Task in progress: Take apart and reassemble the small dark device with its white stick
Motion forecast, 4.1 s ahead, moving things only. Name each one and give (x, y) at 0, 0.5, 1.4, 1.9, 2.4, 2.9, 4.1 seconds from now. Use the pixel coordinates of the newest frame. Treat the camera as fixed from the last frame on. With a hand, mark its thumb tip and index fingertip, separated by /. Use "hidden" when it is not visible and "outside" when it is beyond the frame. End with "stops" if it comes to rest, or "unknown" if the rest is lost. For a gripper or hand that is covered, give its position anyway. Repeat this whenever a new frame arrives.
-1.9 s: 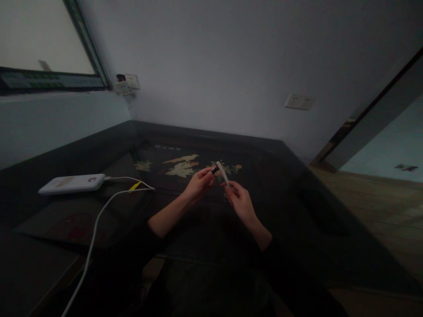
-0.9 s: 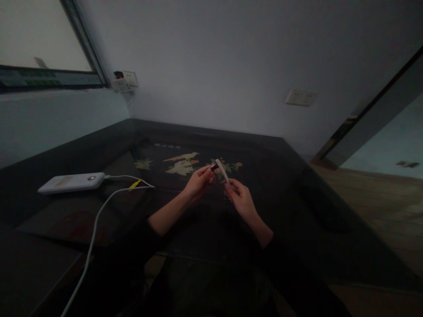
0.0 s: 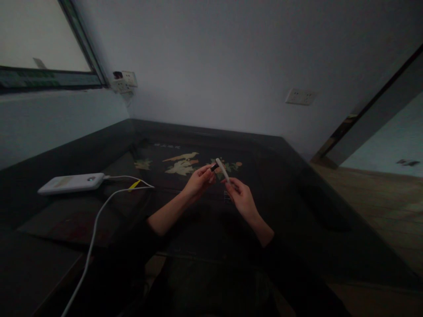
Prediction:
right hand: (225, 183)/(222, 183) (220, 189)/(215, 190) (219, 189)/(215, 190) (224, 184)/(220, 185) (220, 188)/(216, 189) (224, 184)/(221, 186) (223, 185)/(220, 186)

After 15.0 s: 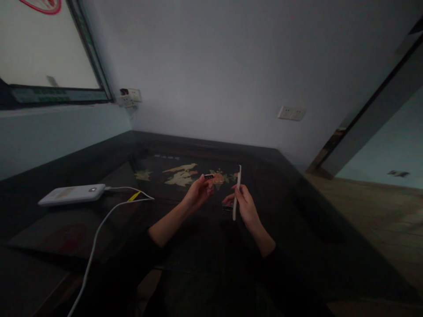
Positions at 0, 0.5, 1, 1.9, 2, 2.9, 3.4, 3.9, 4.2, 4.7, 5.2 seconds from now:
white stick brush: (237, 193) (228, 207) (219, 233) stops
small dark device piece: (208, 177) (208, 179) (215, 182) (218, 191) (221, 195) (223, 195) (222, 200) (223, 197) (226, 196) stops
left hand: (205, 173)/(213, 178) (204, 173)/(215, 181) (211, 178)/(218, 184) (223, 199)/(221, 189) (223, 201)/(222, 190) (224, 201)/(225, 192) (221, 196)/(219, 199) (222, 193)/(219, 197) (225, 193)/(223, 197) stops
right hand: (234, 188)/(233, 190) (224, 201)/(226, 186) (215, 221)/(209, 211) (229, 191)/(226, 198) (226, 193)/(224, 200) (224, 197)/(223, 201) (224, 201)/(224, 205) (227, 199)/(227, 199) (231, 197)/(229, 197) stops

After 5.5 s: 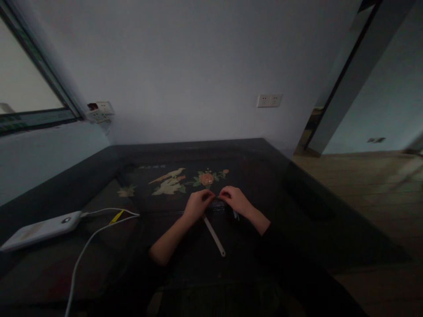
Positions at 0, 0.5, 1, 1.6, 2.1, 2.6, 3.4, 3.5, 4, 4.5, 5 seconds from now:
left hand: (214, 197)/(215, 199) (211, 201)/(214, 201) (211, 202)/(215, 201) (212, 202)/(214, 202) (212, 202)/(214, 201) (215, 215)/(218, 204) stops
right hand: (219, 197)/(219, 199) (218, 200)/(219, 202) (218, 200)/(218, 202) (220, 200)/(218, 202) (223, 200)/(221, 201) (222, 204)/(219, 205) stops

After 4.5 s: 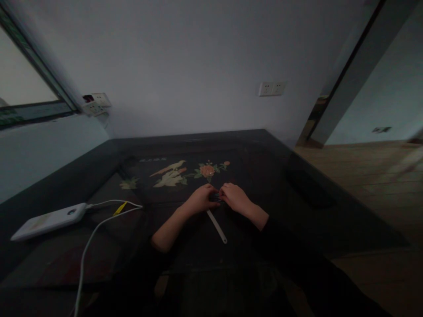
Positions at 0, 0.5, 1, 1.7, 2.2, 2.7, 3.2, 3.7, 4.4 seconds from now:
small dark device piece: (217, 195) (217, 195) (217, 195) (218, 193) (221, 193) (221, 185) stops
left hand: (218, 205)/(219, 195) (218, 205)/(219, 194) (218, 205)/(219, 195) (219, 204)/(220, 192) (218, 198)/(220, 193) (218, 190)/(218, 187) (217, 185)/(216, 182) (219, 189)/(219, 184) (220, 188)/(219, 180)
right hand: (221, 197)/(221, 197) (221, 197)/(220, 197) (221, 197)/(220, 197) (221, 193)/(221, 193) (222, 194)/(222, 194) (222, 184)/(222, 185) (223, 183)/(216, 186) (223, 188)/(215, 187) (223, 183)/(217, 183)

